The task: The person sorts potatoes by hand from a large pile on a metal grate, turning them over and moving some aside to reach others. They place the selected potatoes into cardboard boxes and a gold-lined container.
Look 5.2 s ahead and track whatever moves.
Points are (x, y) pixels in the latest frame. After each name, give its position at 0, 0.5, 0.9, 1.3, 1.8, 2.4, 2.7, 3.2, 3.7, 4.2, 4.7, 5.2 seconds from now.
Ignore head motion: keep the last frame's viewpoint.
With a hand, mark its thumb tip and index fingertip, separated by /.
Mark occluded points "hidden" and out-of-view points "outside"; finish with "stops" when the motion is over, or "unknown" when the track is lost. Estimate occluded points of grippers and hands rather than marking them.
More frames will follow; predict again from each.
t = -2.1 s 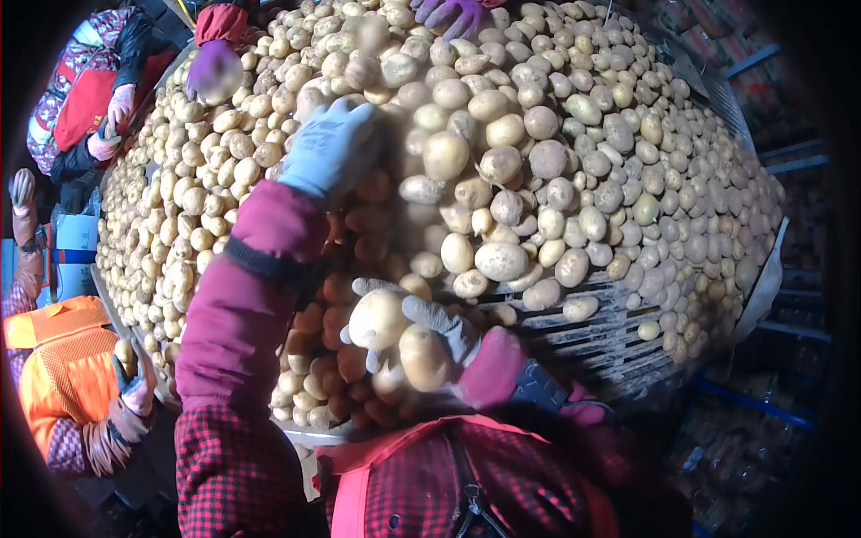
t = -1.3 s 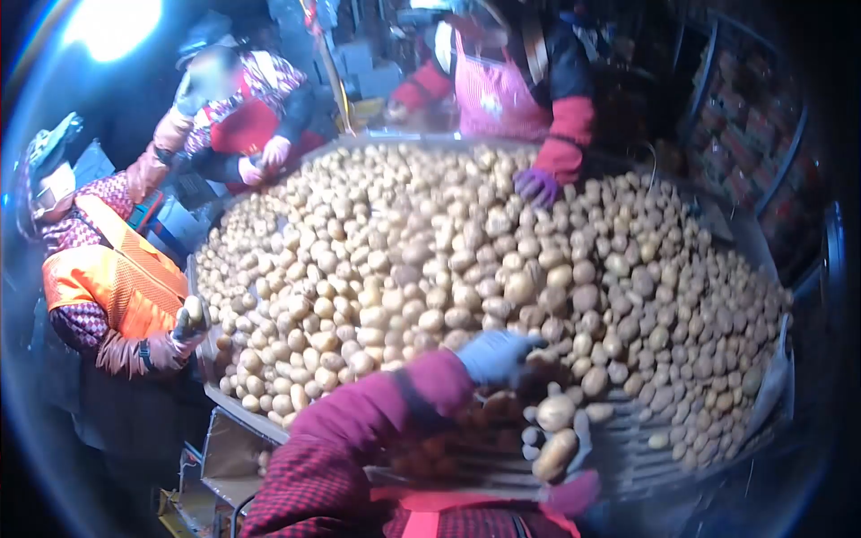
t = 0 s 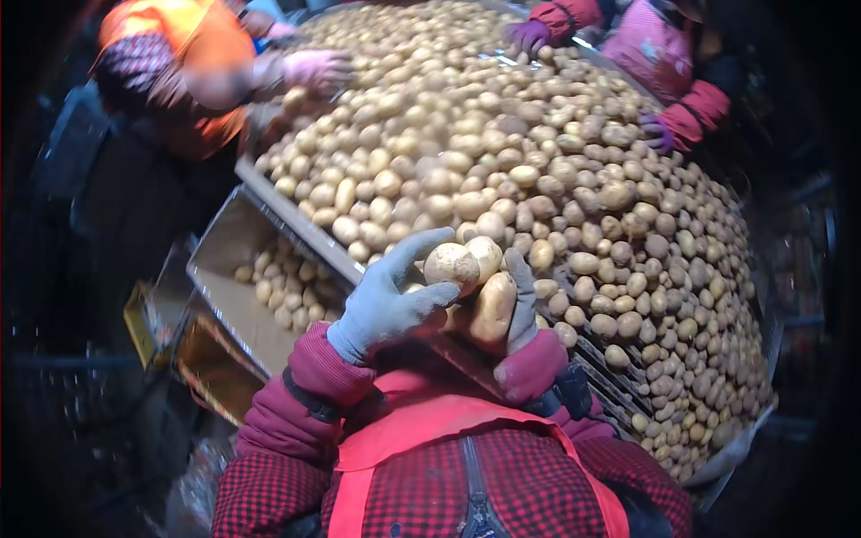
bunch of large potatoes: (476, 280) (389, 347) (321, 375) (299, 392) (266, 401) (204, 388) (217, 406) hidden hidden hidden hidden hidden
pale yellow potato: hidden (348, 398) (292, 432) (307, 486) (304, 477) (285, 475) (282, 465) hidden hidden hidden hidden hidden
left hand: (457, 293)/(450, 237) (378, 390)/(339, 340) (297, 425)/(280, 389) (283, 475)/(291, 457) (299, 475)/(289, 460) (270, 485)/(277, 466) (275, 479)/(277, 466) (226, 366)/(205, 354) (439, 192)/(432, 141) (452, 109)/(453, 75) (510, 113)/(509, 99) (515, 98)/(517, 92)
right hand: (515, 256)/(469, 243) (419, 308)/(366, 306) (315, 356)/(301, 350) (281, 352)/(277, 376) (251, 363)/(242, 382) (190, 360)/(194, 373) (209, 377)/(213, 366) (292, 283)/(293, 269) (477, 251)/(475, 227) (536, 205)/(522, 186) (576, 189)/(549, 179) (571, 186)/(547, 172)

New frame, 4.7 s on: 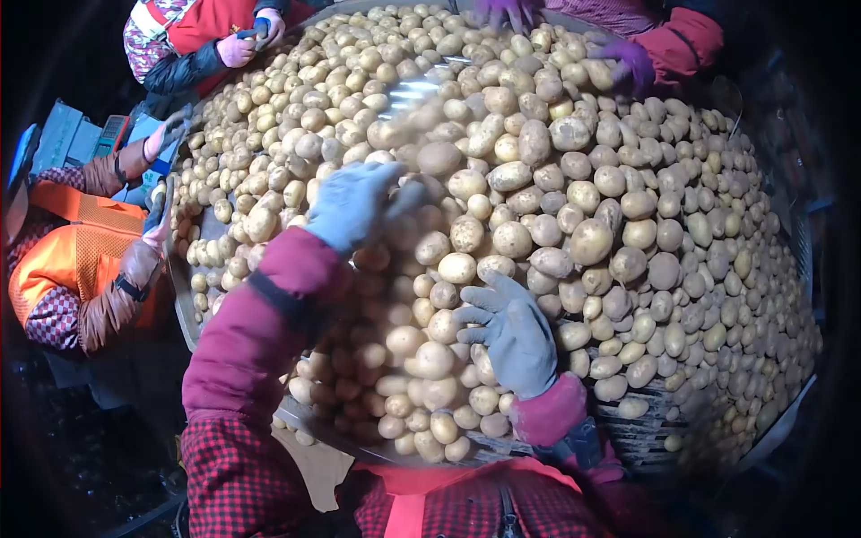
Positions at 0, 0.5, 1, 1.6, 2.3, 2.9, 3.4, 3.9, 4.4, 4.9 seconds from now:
round tan potato: hidden (397, 188) (290, 288) (275, 319) hidden hidden hidden hidden hidden hidden
left hand: (402, 191)/(393, 167) (386, 193)/(394, 162) (272, 297)/(280, 250) (267, 330)/(262, 286) (326, 209)/(323, 164) (387, 170)/(396, 128) (395, 235)/(400, 208) (330, 365)/(324, 336) (234, 286)/(226, 281) (254, 276)/(249, 248)
right hand: (524, 299)/(487, 274) (516, 293)/(477, 275) (515, 296)/(474, 276) (510, 300)/(471, 278) (472, 290)/(434, 273) (475, 293)/(431, 283) (473, 293)/(431, 287) (477, 293)/(436, 282) stops

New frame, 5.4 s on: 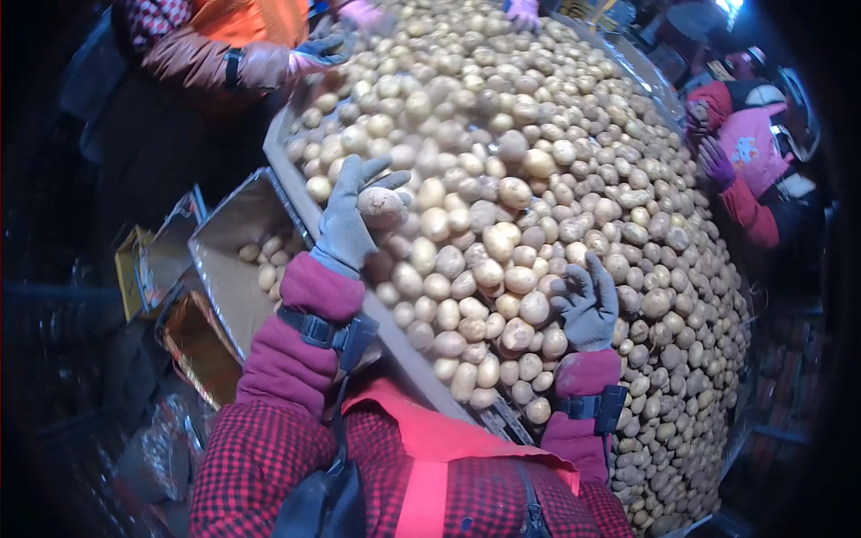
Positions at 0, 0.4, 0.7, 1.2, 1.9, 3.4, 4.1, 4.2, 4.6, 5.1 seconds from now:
blemished brownish potato: (381, 207) (254, 278) (239, 315) (246, 302) hidden hidden hidden hidden hidden hidden
left hand: (348, 159)/(385, 161) (232, 271)/(245, 248) (231, 318)/(228, 296) (247, 306)/(227, 285) (263, 264)/(242, 241) (537, 280)/(556, 229) (460, 307)/(460, 274) (445, 307)/(442, 270) (447, 312)/(439, 274) (446, 313)/(446, 272)
right hand: (604, 281)/(588, 254) (599, 281)/(589, 252) (605, 274)/(591, 248) (603, 282)/(592, 255) (601, 283)/(582, 260) (637, 305)/(647, 287) (586, 292)/(617, 268) (567, 277)/(596, 246) (653, 217)/(671, 210) (622, 243)/(634, 234)

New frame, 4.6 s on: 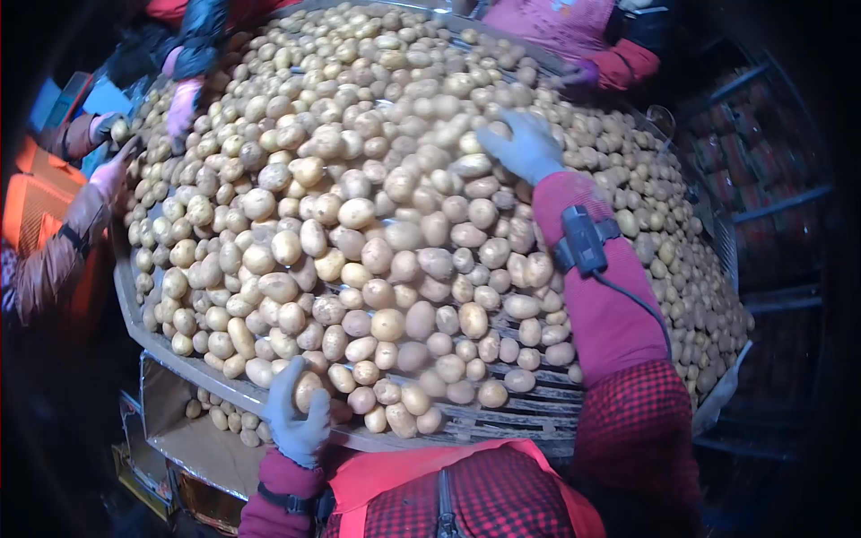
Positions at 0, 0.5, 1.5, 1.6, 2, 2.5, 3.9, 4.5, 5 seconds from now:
smooth oval yellow potato: (308, 393) (308, 392) (289, 401) (292, 410) (260, 451) (272, 502) (247, 510) hidden hidden
pair of mottled potatoes: hidden (476, 185) (380, 382) (350, 397) (271, 461) (284, 497) hidden hidden hidden
left hand: (323, 393)/(297, 362) (325, 392)/(299, 360) (271, 399)/(274, 363) (261, 406)/(276, 371) (247, 453)/(236, 420) (287, 501)/(255, 462) (234, 510)/(230, 508) (242, 338)/(216, 300) (261, 268)/(265, 253)
right hand: (479, 139)/(498, 115) (457, 195)/(470, 171) (398, 358)/(357, 337) (368, 378)/(334, 353) (269, 449)/(264, 440) (249, 483)/(272, 490) (276, 467)/(271, 457) (352, 447)/(322, 426) (425, 364)/(382, 347)

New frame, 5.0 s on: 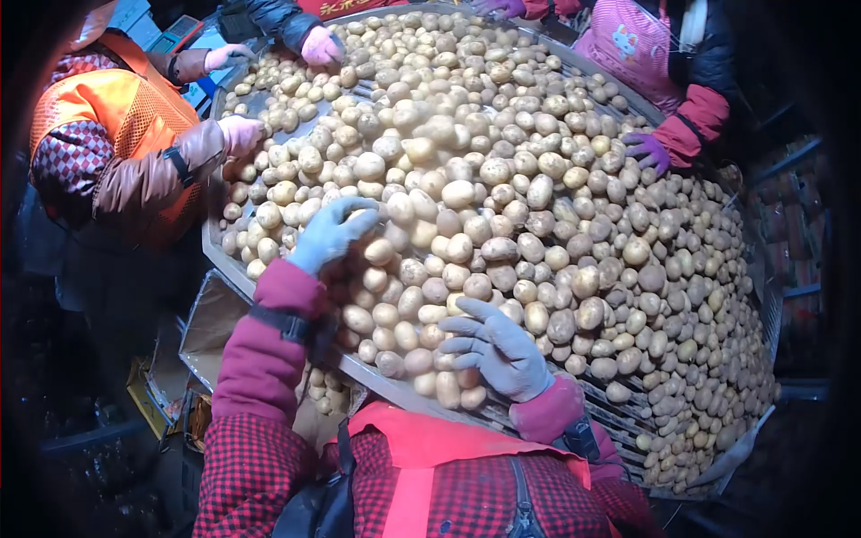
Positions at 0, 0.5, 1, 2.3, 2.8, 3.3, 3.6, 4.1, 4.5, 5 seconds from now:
light tan potato: hidden (378, 162) (356, 180) hidden hidden hidden hidden hidden hidden hidden
left hand: (368, 213)/(371, 204) (383, 167)/(370, 148) (360, 170)/(358, 154) (429, 226)/(444, 191) (410, 118)/(414, 91) (418, 188)/(421, 165) (375, 168)/(373, 146) (450, 249)/(465, 236) (459, 259)/(468, 249) (548, 264)/(568, 224)
right hand: (497, 322)/(460, 304) (480, 316)/(448, 315) (474, 330)/(442, 324) (474, 242)/(476, 202) (472, 169)/(473, 141) (479, 176)/(476, 149) (473, 259)/(467, 232) (484, 355)/(479, 334) (488, 361)/(485, 342) (559, 272)/(523, 257)

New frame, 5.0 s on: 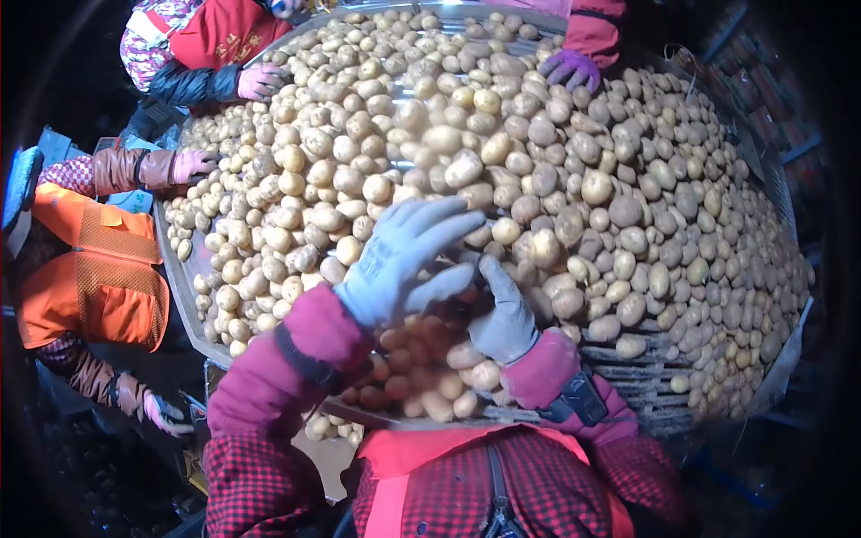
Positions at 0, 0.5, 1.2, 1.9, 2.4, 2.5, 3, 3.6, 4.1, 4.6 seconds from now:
small pale potato: hidden (473, 295) (471, 287) (469, 285) (469, 286) (469, 284) (465, 288) (558, 331) (620, 360) (601, 333)
small speckled potato: hidden hidden hidden hidden hidden hidden hidden hidden (630, 341) (607, 316)
left hand: (462, 265)/(469, 210) (435, 113)/(429, 104) (336, 199)/(325, 191) (476, 195)/(491, 173) (343, 153)/(345, 140) (371, 148)/(378, 132) (463, 145)/(463, 139) (507, 286)/(524, 252) (632, 281)/(657, 253) (574, 206)/(595, 180)
right hand: (492, 260)/(450, 256) (484, 251)/(440, 272) (479, 255)/(442, 261) (479, 253)/(442, 262) (476, 256)/(437, 264) (477, 255)/(437, 262) (468, 262)/(434, 264) (540, 291)/(492, 274) (649, 335)/(632, 318) (626, 310)/(599, 295)

